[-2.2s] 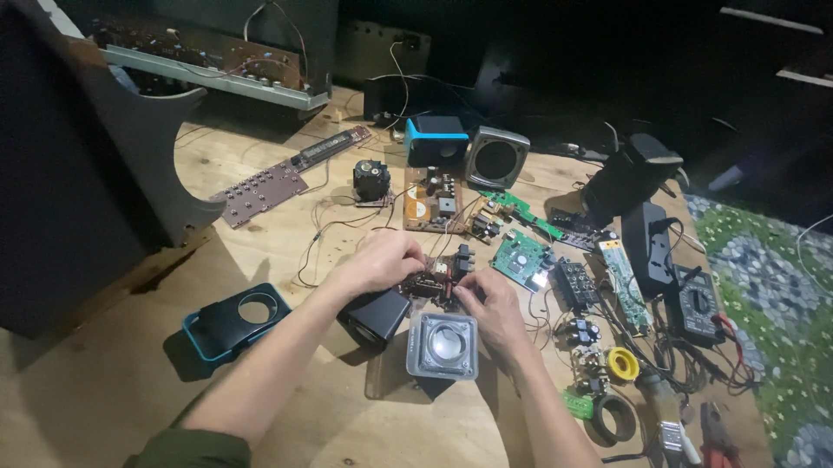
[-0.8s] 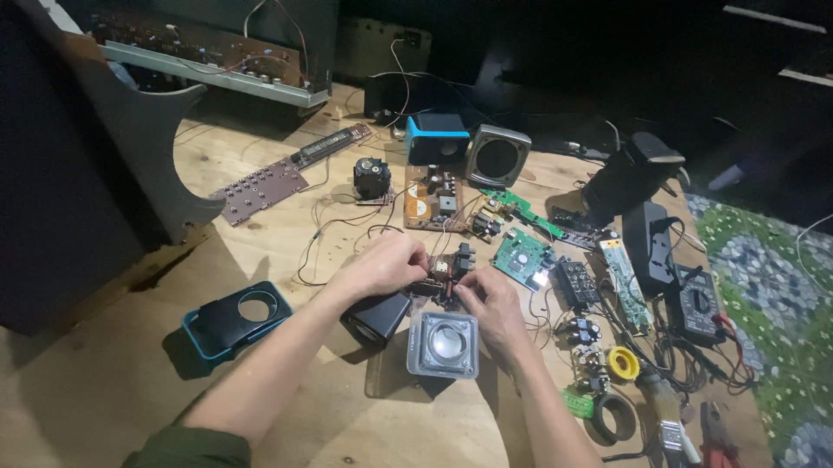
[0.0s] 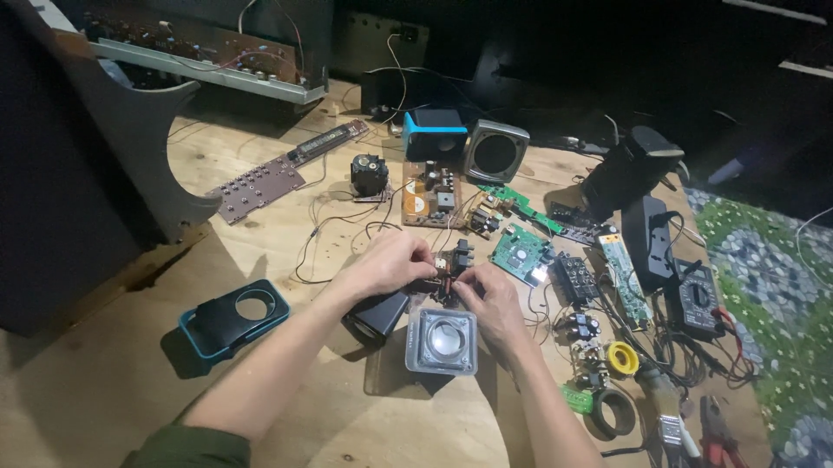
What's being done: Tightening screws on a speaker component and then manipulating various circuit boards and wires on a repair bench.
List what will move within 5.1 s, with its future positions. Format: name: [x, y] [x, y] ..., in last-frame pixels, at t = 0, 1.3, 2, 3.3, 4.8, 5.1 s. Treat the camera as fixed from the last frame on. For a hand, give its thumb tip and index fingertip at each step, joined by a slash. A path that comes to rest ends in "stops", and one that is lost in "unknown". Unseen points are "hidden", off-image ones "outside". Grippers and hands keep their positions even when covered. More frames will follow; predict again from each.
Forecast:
left hand: [432, 271]/[430, 273] [420, 283]/[420, 276] [420, 285]/[419, 278] [438, 268]/[432, 262] [432, 263]/[428, 270] [440, 264]/[432, 269]
right hand: [453, 285]/[459, 283] [441, 297]/[457, 286] stops

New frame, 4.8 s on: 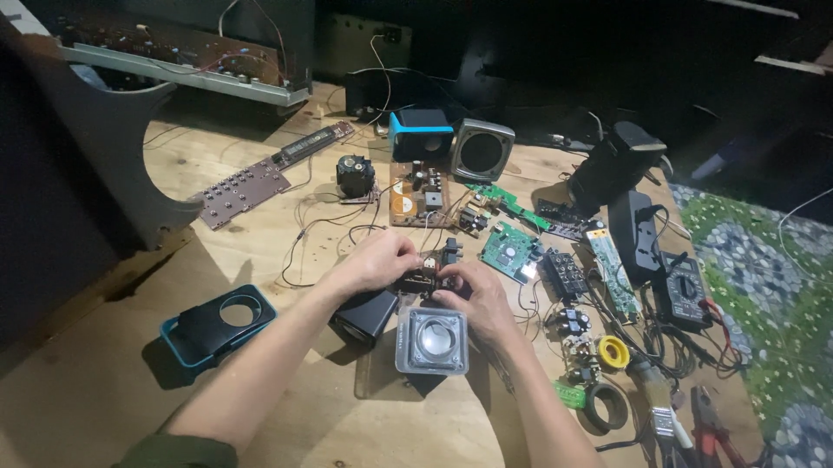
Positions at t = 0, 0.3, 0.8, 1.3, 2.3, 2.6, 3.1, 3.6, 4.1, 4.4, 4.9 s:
left hand: [421, 263]/[417, 270] [429, 263]/[421, 269] [426, 268]/[420, 271] [421, 265]/[418, 270] [424, 272]/[421, 272] [423, 274]/[420, 273] [424, 273]/[420, 272] [430, 261]/[422, 265] [424, 265]/[418, 271] [421, 273]/[414, 266] [413, 280]/[409, 281]

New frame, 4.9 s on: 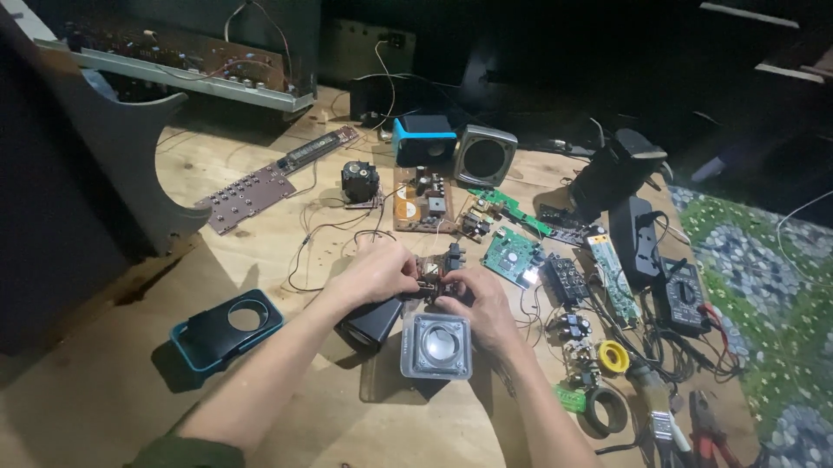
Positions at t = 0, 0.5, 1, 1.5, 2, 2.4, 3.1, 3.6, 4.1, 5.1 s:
left hand: [417, 284]/[413, 285] [409, 261]/[410, 260] [413, 278]/[417, 279] [402, 266]/[419, 263] [403, 261]/[422, 257] [407, 271]/[421, 268] [409, 272]/[418, 269] [410, 261]/[417, 262] [411, 286]/[411, 282] [410, 275]/[411, 285]
right hand: [437, 301]/[445, 281] [450, 286]/[454, 279] [460, 268]/[455, 252] [445, 265]/[453, 243] [446, 267]/[456, 241] [446, 272]/[466, 241] [444, 273]/[463, 243] [446, 274]/[462, 241] [443, 296]/[447, 290] [436, 298]/[447, 293]

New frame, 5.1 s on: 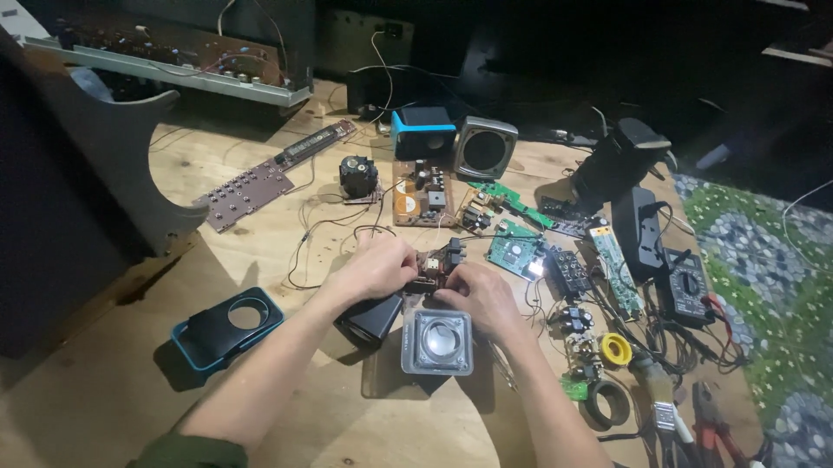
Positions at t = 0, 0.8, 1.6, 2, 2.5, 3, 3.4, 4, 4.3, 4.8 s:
left hand: [411, 272]/[411, 281] [430, 270]/[427, 275] [414, 261]/[415, 264] [415, 274]/[417, 274] [409, 285]/[412, 283] [409, 284]/[415, 281] [417, 274]/[417, 276] [415, 269]/[412, 274] stops

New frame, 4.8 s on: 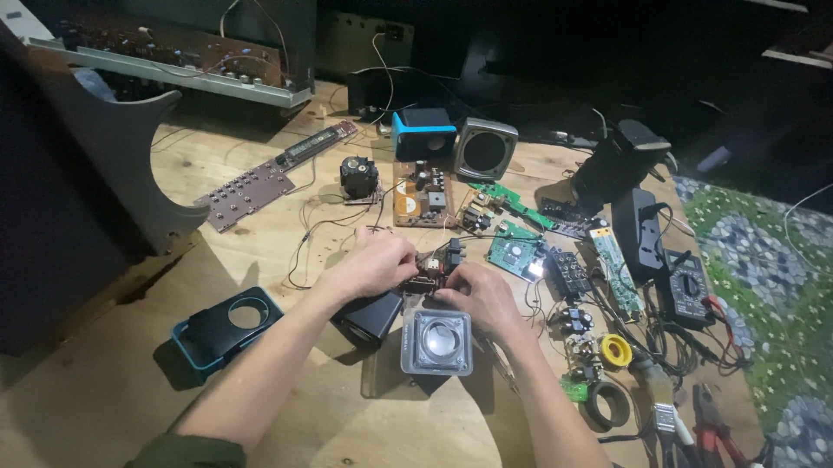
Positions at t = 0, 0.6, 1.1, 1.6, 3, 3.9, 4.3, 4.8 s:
left hand: [414, 266]/[408, 274] [400, 273]/[405, 276] [397, 266]/[403, 266] [391, 256]/[402, 262] [394, 260]/[403, 265] [400, 264]/[407, 267] [411, 268]/[416, 268] [426, 352]/[424, 302]
right hand: [437, 295]/[448, 288] [437, 295]/[448, 289] [436, 293]/[448, 290] [439, 295]/[449, 289] [436, 294]/[449, 289] [435, 293]/[449, 290] [439, 294]/[446, 288] [454, 366]/[458, 311]

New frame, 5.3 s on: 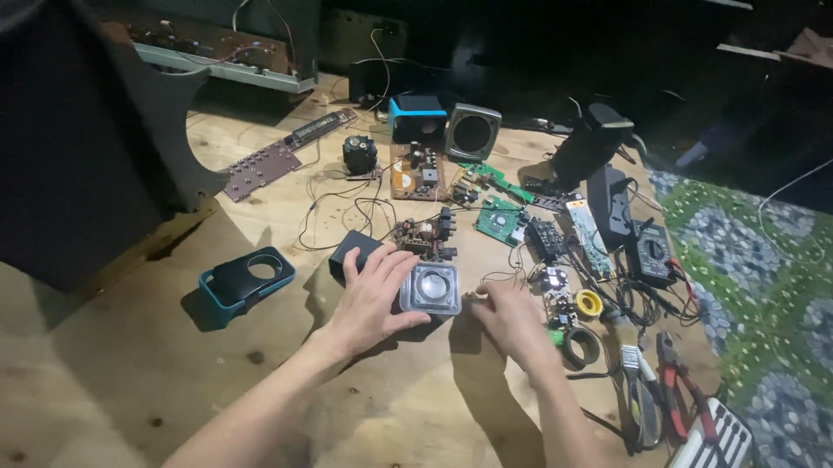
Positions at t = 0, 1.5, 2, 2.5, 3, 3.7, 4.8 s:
thin screwdriver: hidden [487, 231] [485, 232] [489, 235] [491, 237] [505, 253] [477, 310]
left hand: [428, 320]/[415, 262] [430, 311]/[416, 258] [432, 312]/[416, 257] [431, 311]/[416, 259] [430, 312]/[416, 258] [430, 311]/[416, 257] [361, 278]/[365, 221]
right hand: [477, 305]/[478, 290] [506, 220]/[504, 199] [487, 229]/[496, 207] [501, 221]/[507, 203] [500, 218]/[510, 203] [510, 222]/[508, 210] [463, 273]/[460, 270]

